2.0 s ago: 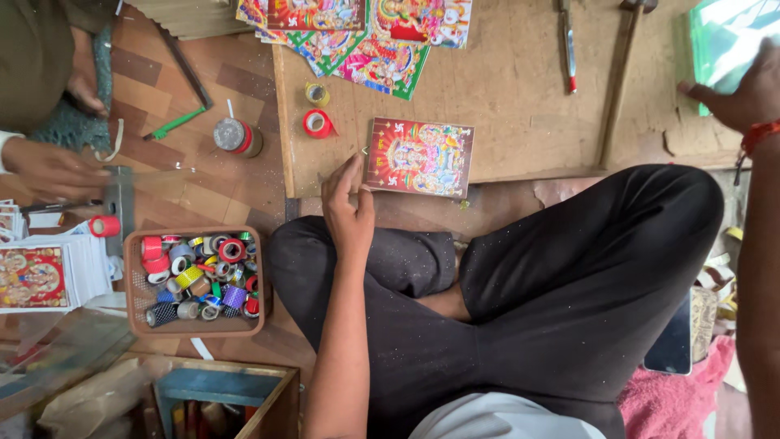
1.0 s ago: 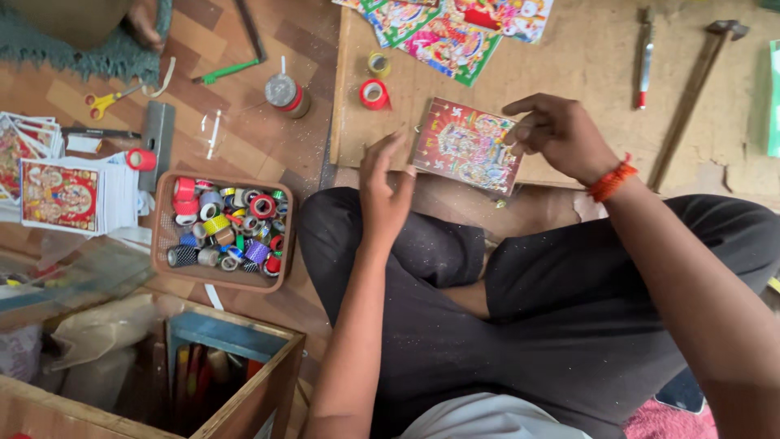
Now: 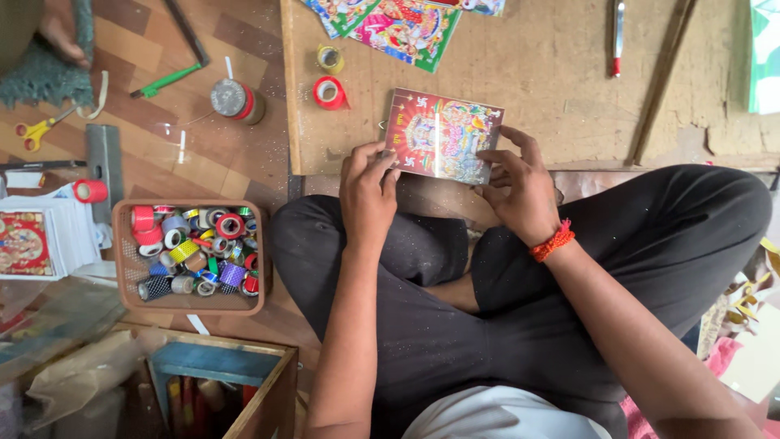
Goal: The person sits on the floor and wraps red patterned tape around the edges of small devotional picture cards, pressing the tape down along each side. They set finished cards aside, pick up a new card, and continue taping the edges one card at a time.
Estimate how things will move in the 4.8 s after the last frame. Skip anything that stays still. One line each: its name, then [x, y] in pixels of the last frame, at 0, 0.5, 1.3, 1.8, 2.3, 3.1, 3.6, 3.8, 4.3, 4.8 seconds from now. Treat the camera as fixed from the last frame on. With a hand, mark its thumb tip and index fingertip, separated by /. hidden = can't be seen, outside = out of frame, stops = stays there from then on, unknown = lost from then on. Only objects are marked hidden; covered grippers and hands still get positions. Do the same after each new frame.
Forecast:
red patterned tape roll: [329, 93] [329, 93] [327, 92] [446, 191] [468, 206] [470, 209] [495, 210] [501, 213] [501, 206] [501, 205]
left hand: [396, 173]/[393, 153] [397, 167]/[388, 152] [342, 128]/[332, 101] [424, 198]/[430, 182] [451, 222]/[448, 206] [456, 219]/[454, 206] [372, 187]/[383, 178] [367, 165]/[356, 170] [381, 160]/[367, 165] [380, 161]/[366, 165]
right hand: [479, 190]/[482, 155] [479, 190]/[481, 157] [476, 192]/[486, 156] [459, 210]/[466, 170] [483, 209]/[480, 195] [477, 217]/[483, 202] [500, 222]/[498, 203] [501, 226]/[500, 205] [505, 220]/[488, 192] [505, 223]/[483, 193]

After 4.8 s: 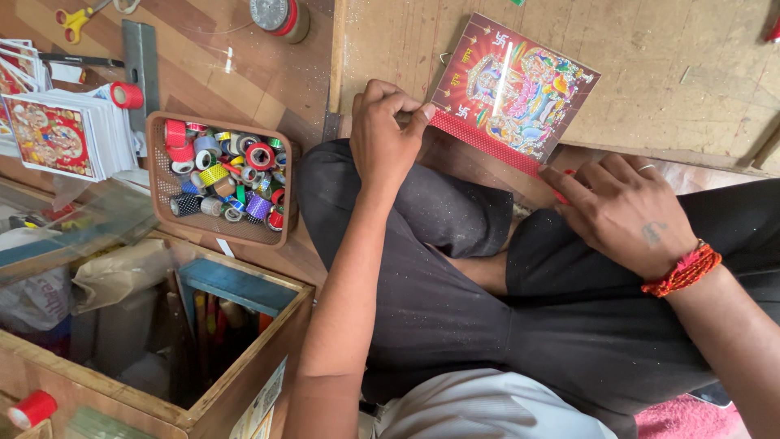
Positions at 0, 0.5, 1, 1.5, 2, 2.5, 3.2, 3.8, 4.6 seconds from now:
red patterned tape roll: [564, 187] [567, 181] [559, 177] [540, 167] stops
left hand: [432, 109]/[416, 111] [432, 110]/[415, 111] [434, 110]/[416, 111] [435, 106]/[417, 110] [433, 106]/[417, 109] [432, 105]/[416, 112] [540, 154]/[504, 75] [450, 134]/[434, 109] [445, 146]/[459, 112]
right hand: [563, 208]/[547, 168] [567, 202]/[545, 163] [571, 197]/[548, 163] [537, 150]/[529, 130] [541, 149]/[533, 127] [550, 154]/[530, 129] [552, 155]/[528, 128] [536, 152]/[535, 134] [542, 164]/[523, 124]

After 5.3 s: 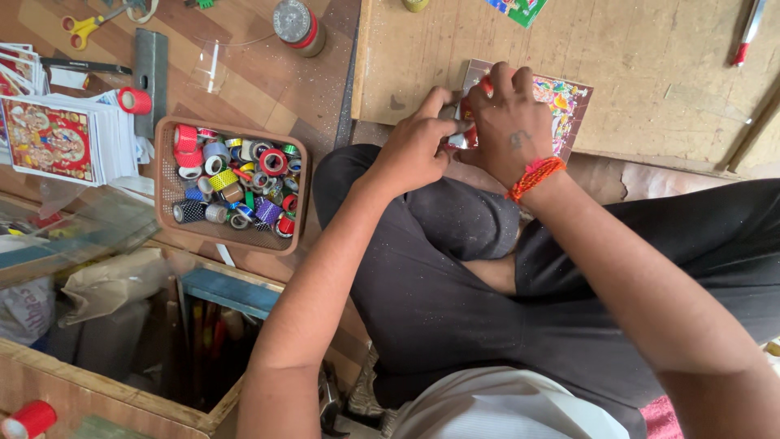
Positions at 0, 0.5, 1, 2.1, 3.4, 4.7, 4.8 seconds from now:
red devotional picture card: [530, 116] [523, 101] [519, 101] [584, 236] [620, 240] [578, 241] [582, 243]
red patterned tape roll: [547, 173] [547, 173] [547, 173] [559, 183] [508, 183] [483, 174] [490, 176]
left hand: [445, 150]/[466, 131] [457, 140]/[472, 123] [466, 119]/[482, 99] [558, 174]/[537, 175] [568, 221]/[500, 141] [531, 215]/[483, 134] [537, 222]/[491, 135]
right hand: [461, 155]/[474, 104] [468, 144]/[473, 98] [527, 107]/[509, 118] [585, 248]/[604, 231] [571, 221]/[574, 192] [676, 296]/[703, 279] [686, 295]/[710, 290]

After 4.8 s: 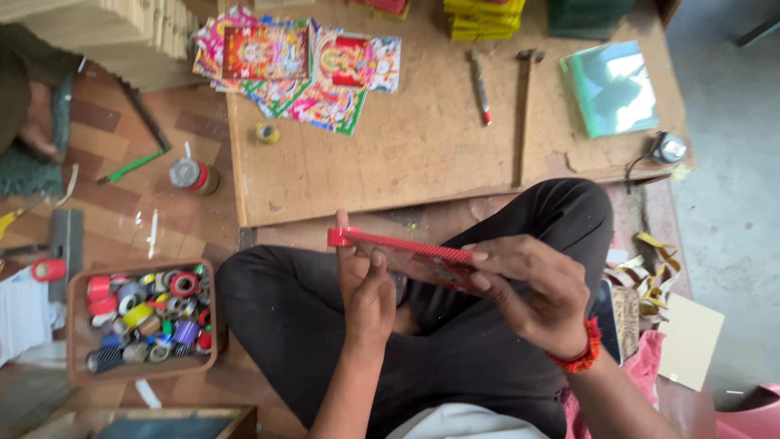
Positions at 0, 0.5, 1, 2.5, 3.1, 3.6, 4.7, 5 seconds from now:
red devotional picture card: [414, 262] [423, 260] [397, 253] [439, 232] [410, 272] [372, 296] [345, 250] [336, 243]
red patterned tape roll: [340, 237] [346, 236] [324, 239] [303, 190] [315, 215] [309, 230] [258, 235] [250, 233]
left hand: [382, 258]/[345, 210] [382, 258]/[354, 209] [368, 264]/[329, 209] [367, 194]/[282, 156] [368, 222]/[297, 185] [354, 244]/[292, 204] [319, 233]/[235, 211] [311, 226]/[231, 209]
right hand: [476, 270]/[482, 260] [487, 273]/[524, 263] [465, 258]/[500, 218] [441, 248]/[455, 222] [427, 282]/[430, 255] [435, 284]/[421, 260] [350, 257]/[355, 201] [343, 258]/[322, 227]

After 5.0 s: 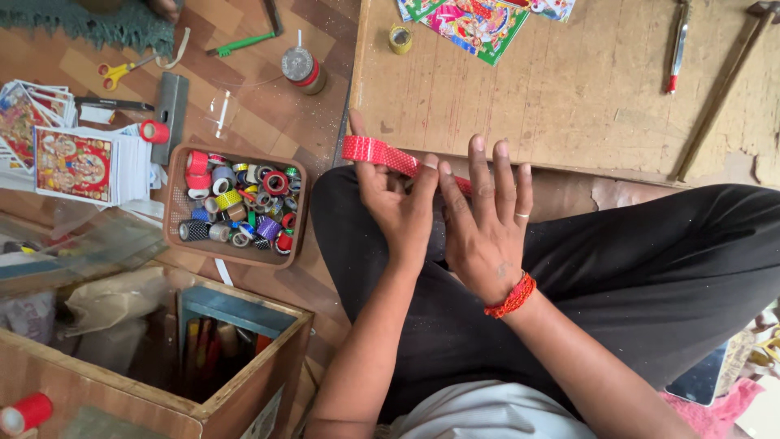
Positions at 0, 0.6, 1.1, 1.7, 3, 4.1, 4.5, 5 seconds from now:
red devotional picture card: [456, 187] [426, 192] [424, 201] [445, 205] [507, 210] [519, 213] stops
red patterned tape roll: [361, 149] [349, 166] [347, 161] [350, 162] [407, 154] [423, 158] stops
left hand: [436, 160]/[354, 118] [415, 192]/[347, 134] [404, 180]/[337, 133] [413, 185]/[342, 134] [453, 164]/[408, 130] [468, 161]/[417, 127] [471, 160]/[419, 127] [455, 164]/[422, 137]
right hand: [454, 204]/[446, 165] [481, 228]/[485, 180] [428, 198]/[418, 173] [493, 220]/[496, 200] [542, 217]/[544, 196] [585, 201]/[578, 187] [552, 209]/[539, 175] [494, 180]/[503, 182]

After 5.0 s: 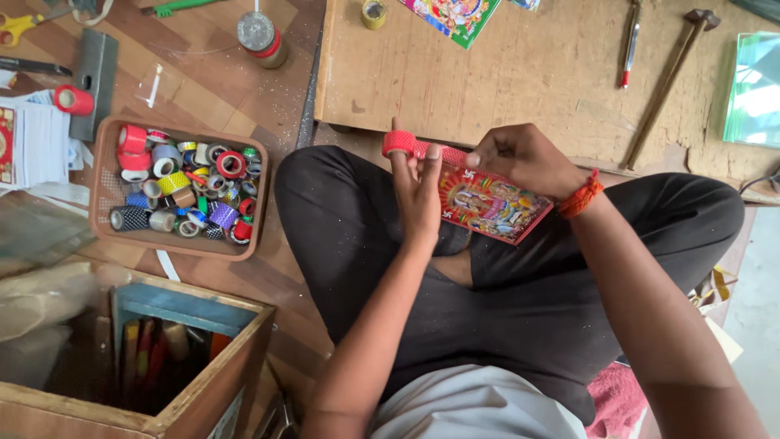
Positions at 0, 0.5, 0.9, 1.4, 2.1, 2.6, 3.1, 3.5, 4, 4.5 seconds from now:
red devotional picture card: [490, 201] [485, 209] [488, 202] [479, 211] [491, 211] [489, 214] [491, 217] [503, 212] [501, 204] [491, 201]
red patterned tape roll: [399, 144] [393, 144] [388, 151] [386, 153] [391, 167] [389, 172] [395, 170] [491, 131] [480, 110] [428, 116]
left hand: [431, 147]/[394, 119] [446, 159]/[394, 122] [439, 160]/[390, 124] [444, 162]/[387, 129] [441, 196]/[383, 148] [444, 203]/[383, 151] [450, 197]/[388, 145] [499, 193]/[503, 129] [515, 145]/[486, 95] [478, 145]/[436, 91]
right hand: [468, 164]/[475, 167] [464, 169]/[468, 173] [457, 197]/[453, 158] [532, 223]/[531, 186] [434, 182]/[436, 172] [446, 196]/[443, 177] [543, 225]/[547, 210] [512, 230]/[520, 211] [517, 211]/[519, 190] [515, 212]/[516, 189]

